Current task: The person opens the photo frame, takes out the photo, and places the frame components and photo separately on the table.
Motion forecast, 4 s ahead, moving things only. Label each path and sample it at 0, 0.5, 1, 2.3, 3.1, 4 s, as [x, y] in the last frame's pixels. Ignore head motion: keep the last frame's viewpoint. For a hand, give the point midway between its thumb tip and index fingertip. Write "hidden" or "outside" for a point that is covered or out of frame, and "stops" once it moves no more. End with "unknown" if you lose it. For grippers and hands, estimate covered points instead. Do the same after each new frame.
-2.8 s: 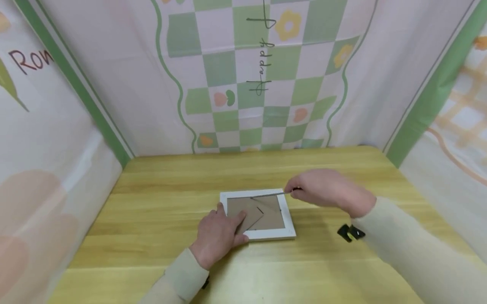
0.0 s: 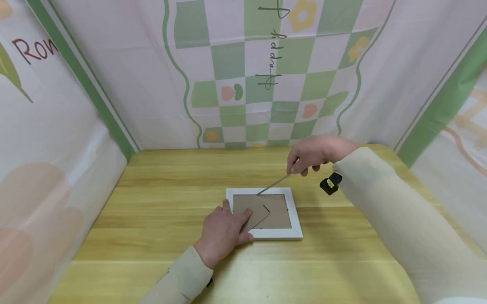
black and yellow screwdriver: [288, 176] [291, 176] [293, 188] [289, 176] [297, 181] [328, 175]
right hand: [300, 173] [304, 175] [307, 191] [303, 174] [311, 181] [344, 186]

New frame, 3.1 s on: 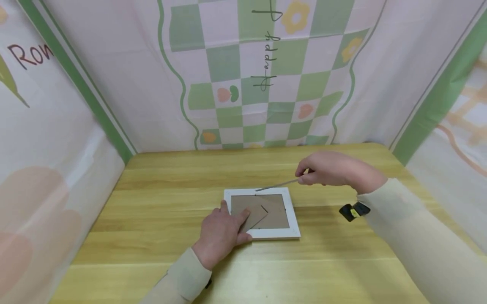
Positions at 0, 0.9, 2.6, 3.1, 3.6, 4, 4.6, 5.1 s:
black and yellow screwdriver: [294, 181] [325, 175] [331, 188] [331, 189] [332, 190] [333, 191] [336, 196] [336, 196]
right hand: [307, 180] [340, 184] [350, 201] unknown

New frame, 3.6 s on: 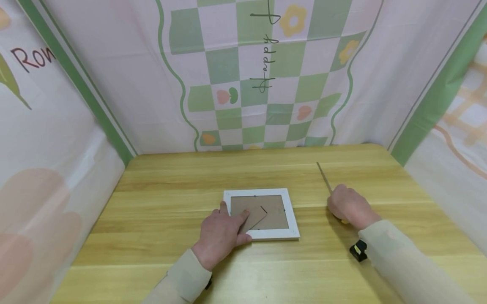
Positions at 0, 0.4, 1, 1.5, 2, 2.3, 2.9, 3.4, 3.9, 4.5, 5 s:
left hand: [260, 226] [260, 225] [259, 224] [255, 221] [250, 204] [251, 194] [251, 196] [249, 199] [248, 201] [247, 205] [247, 209]

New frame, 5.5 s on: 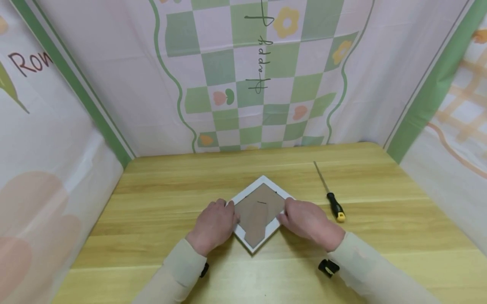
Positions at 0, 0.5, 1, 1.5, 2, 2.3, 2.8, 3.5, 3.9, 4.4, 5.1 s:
left hand: [245, 212] [246, 215] [247, 218] [249, 220] [252, 221] [257, 226] [259, 228] [261, 227] [261, 228] [261, 230] [262, 234]
right hand: [294, 217] [295, 214] [294, 211] [294, 207] [293, 203] [291, 202] [291, 200] [290, 212] stops

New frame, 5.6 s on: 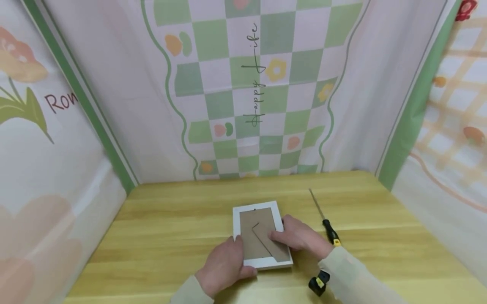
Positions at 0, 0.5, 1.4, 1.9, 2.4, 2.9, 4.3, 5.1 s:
white photo frame: [260, 234] [259, 232] [255, 227] [253, 226] [250, 224] [248, 222] [240, 224] [233, 232]
left hand: [259, 258] [266, 251] [280, 243] [279, 244] [270, 239] [264, 238] [250, 234] [243, 231]
right hand: [283, 235] [281, 232] [271, 227] [271, 224] [268, 222] [264, 217] [241, 248] [239, 246]

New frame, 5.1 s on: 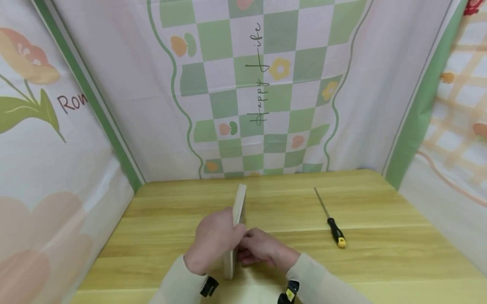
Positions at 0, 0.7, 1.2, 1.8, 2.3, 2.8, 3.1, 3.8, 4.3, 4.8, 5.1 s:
white photo frame: [237, 230] [239, 228] [249, 229] [257, 232] stops
left hand: [247, 228] [242, 215] [245, 220] [253, 227] [251, 232] [250, 234] [250, 234] [249, 237] stops
right hand: [243, 243] [257, 241] [272, 236] [285, 237] [286, 236] [287, 232] stops

